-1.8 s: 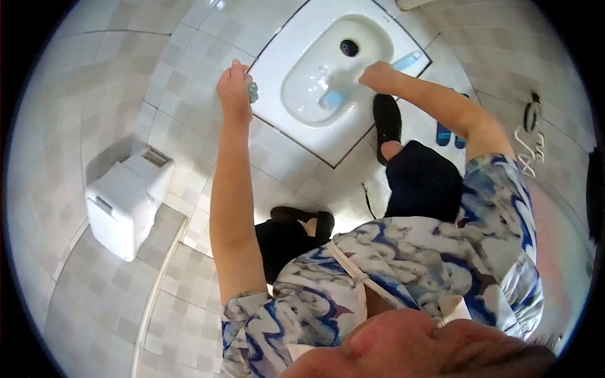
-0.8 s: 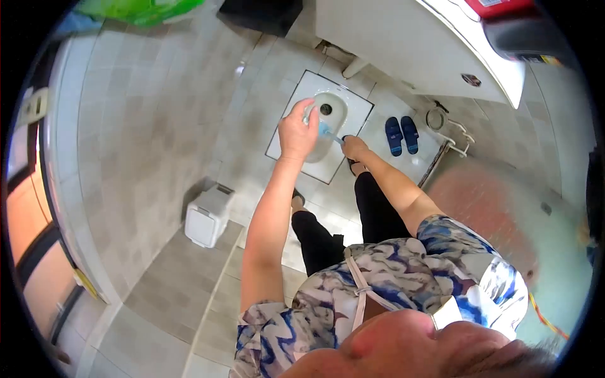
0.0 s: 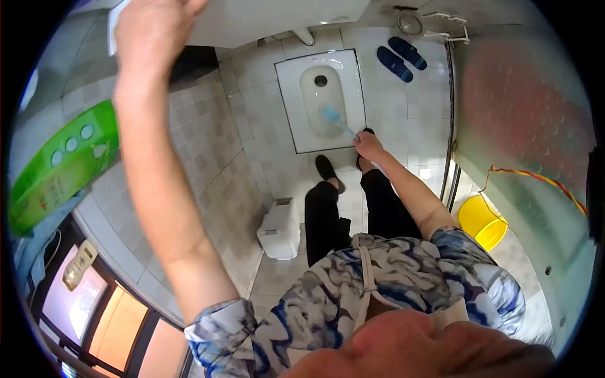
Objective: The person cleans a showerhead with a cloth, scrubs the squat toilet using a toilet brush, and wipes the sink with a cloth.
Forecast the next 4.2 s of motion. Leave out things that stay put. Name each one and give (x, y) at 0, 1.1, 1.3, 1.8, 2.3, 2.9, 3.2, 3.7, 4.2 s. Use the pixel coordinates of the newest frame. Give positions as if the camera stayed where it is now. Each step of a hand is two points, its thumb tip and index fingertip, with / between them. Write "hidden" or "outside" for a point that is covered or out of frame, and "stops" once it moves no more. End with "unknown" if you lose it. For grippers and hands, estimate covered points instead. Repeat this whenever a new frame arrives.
light blue toilet brush: (353, 135) (343, 141) (342, 136) (312, 102) (322, 95) (323, 98) (326, 111) (325, 95) (332, 93)
green patterned cloth: hidden (164, 41) (291, 109) (309, 117) (305, 88) (298, 82) (299, 82) (304, 83) (305, 89)
left hand: outside (191, 24)/outside (300, 106)/(293, 98) (313, 110)/(313, 108) (311, 78)/(310, 78) (299, 72)/(301, 73) (300, 72)/(303, 74) (305, 72)/(307, 73) (309, 83)/(310, 82)
right hand: (353, 140)/(357, 142) (345, 151)/(344, 144) (347, 144)/(345, 139) (312, 111)/(313, 104) (323, 107)/(326, 98) (325, 99)/(326, 106) (327, 114)/(329, 114) (325, 94)/(326, 102) (333, 101)/(334, 103)

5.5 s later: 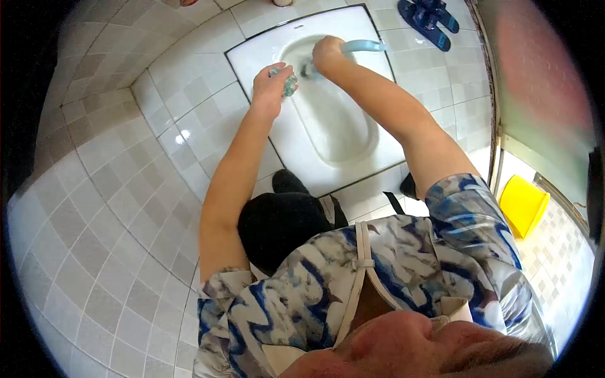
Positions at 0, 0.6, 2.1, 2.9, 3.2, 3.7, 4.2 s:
light blue toilet brush: (343, 48) (356, 91) (381, 118) (380, 151) (389, 146) (392, 146) (383, 141)
green patterned cloth: (287, 83) (281, 85) (299, 90) (306, 87) (303, 87) (309, 84) (298, 84)
left hand: (290, 69)/(286, 67) (285, 73)/(281, 70) (305, 78)/(300, 75) (314, 75)/(310, 72) (312, 75)/(306, 71) (318, 71)/(312, 68) (305, 71)/(299, 66)
right hand: (327, 64)/(329, 59) (352, 98)/(350, 95) (372, 133)/(373, 133) (385, 155)/(388, 157) (404, 154)/(397, 152) (395, 148)/(403, 155) (384, 149)/(384, 148)

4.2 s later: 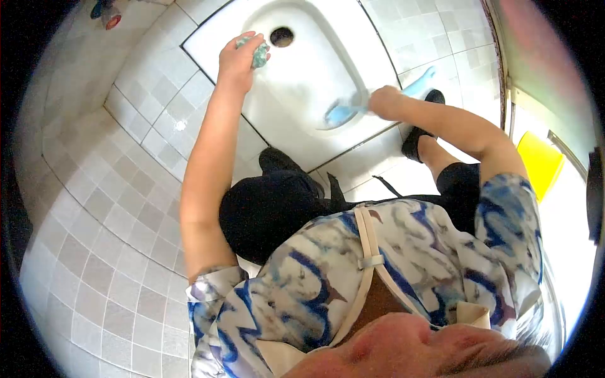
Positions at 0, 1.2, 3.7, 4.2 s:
light blue toilet brush: (376, 100) (332, 50) (284, 71) (282, 59)
green patterned cloth: (258, 53) (241, 59) (222, 61) (228, 61)
left hand: (262, 37)/(256, 34) (241, 43)/(237, 40) (222, 44)/(220, 44) (227, 42)/(225, 43)
right hand: (379, 109)/(378, 109) (340, 52)/(342, 54) (284, 84)/(284, 81) (277, 68)/(279, 69)

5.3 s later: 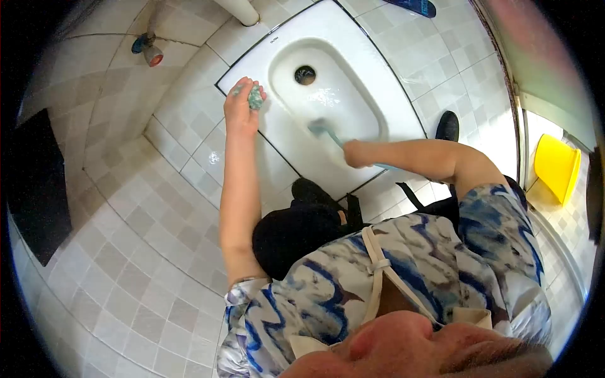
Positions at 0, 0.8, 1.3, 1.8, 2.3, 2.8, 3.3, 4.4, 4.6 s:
light blue toilet brush: (342, 146) (295, 115) (308, 120) (324, 143) (343, 153) (345, 139) (384, 129) (381, 146) (393, 126)
green patterned cloth: (254, 97) (248, 109) (250, 105) (251, 106) (256, 100) (261, 98) (262, 102) (272, 101) (272, 102)
left hand: (250, 83)/(248, 81) (243, 94)/(241, 91) (245, 91)/(242, 88) (248, 91)/(245, 87) (252, 87)/(249, 84) (256, 85)/(255, 82) (257, 89)/(255, 86) (270, 87)/(267, 84) (270, 88)/(267, 85)
right hand: (344, 152)/(344, 152) (287, 115)/(294, 119) (318, 131)/(313, 110) (314, 142)/(317, 133) (335, 149)/(331, 141) (354, 142)/(335, 130) (392, 126)/(387, 120) (380, 152)/(373, 150) (395, 133)/(383, 129)

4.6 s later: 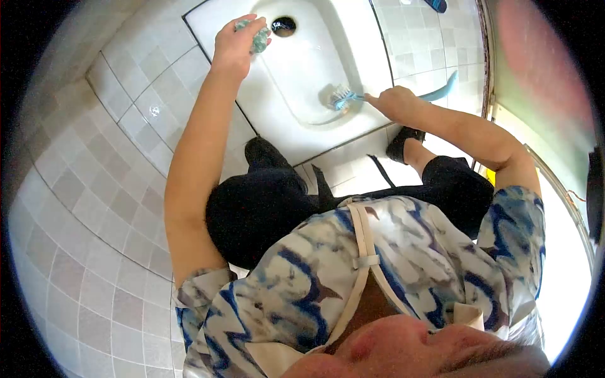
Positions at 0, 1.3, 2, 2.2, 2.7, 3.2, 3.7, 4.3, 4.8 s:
light blue toilet brush: (386, 99) (379, 112) (352, 120) (379, 106) (376, 122) (380, 81) (369, 124) (370, 99) (355, 121)
left hand: (264, 20)/(257, 18) (268, 21)/(259, 18) (276, 17)/(267, 13) (270, 19)/(261, 15) (273, 21)/(265, 16) (259, 24)/(250, 20) (254, 23)/(245, 19) (257, 22)/(248, 19) (267, 21)/(257, 17)
right hand: (386, 108)/(373, 99) (379, 119)/(374, 114) (346, 134)/(345, 134) (380, 122)/(374, 115) (377, 131)/(363, 118) (383, 91)/(375, 85) (365, 133)/(359, 128) (374, 105)/(369, 102) (344, 125)/(328, 113)

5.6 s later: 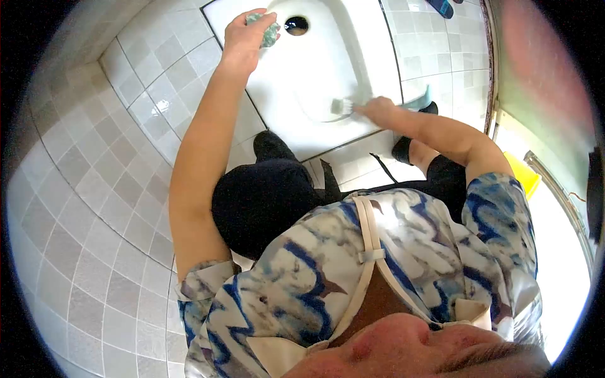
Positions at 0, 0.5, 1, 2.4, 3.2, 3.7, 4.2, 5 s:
light blue toilet brush: (379, 110) (373, 65) (381, 118) (356, 134) (366, 125) (356, 3) (386, 84) (353, 119)
right hand: (372, 109)/(363, 105) (367, 70)/(351, 61) (374, 119)/(355, 105) (349, 137)/(334, 117) (359, 129)/(339, 113) (343, 19)/(341, 16) (375, 90)/(352, 79) (340, 127)/(333, 117)

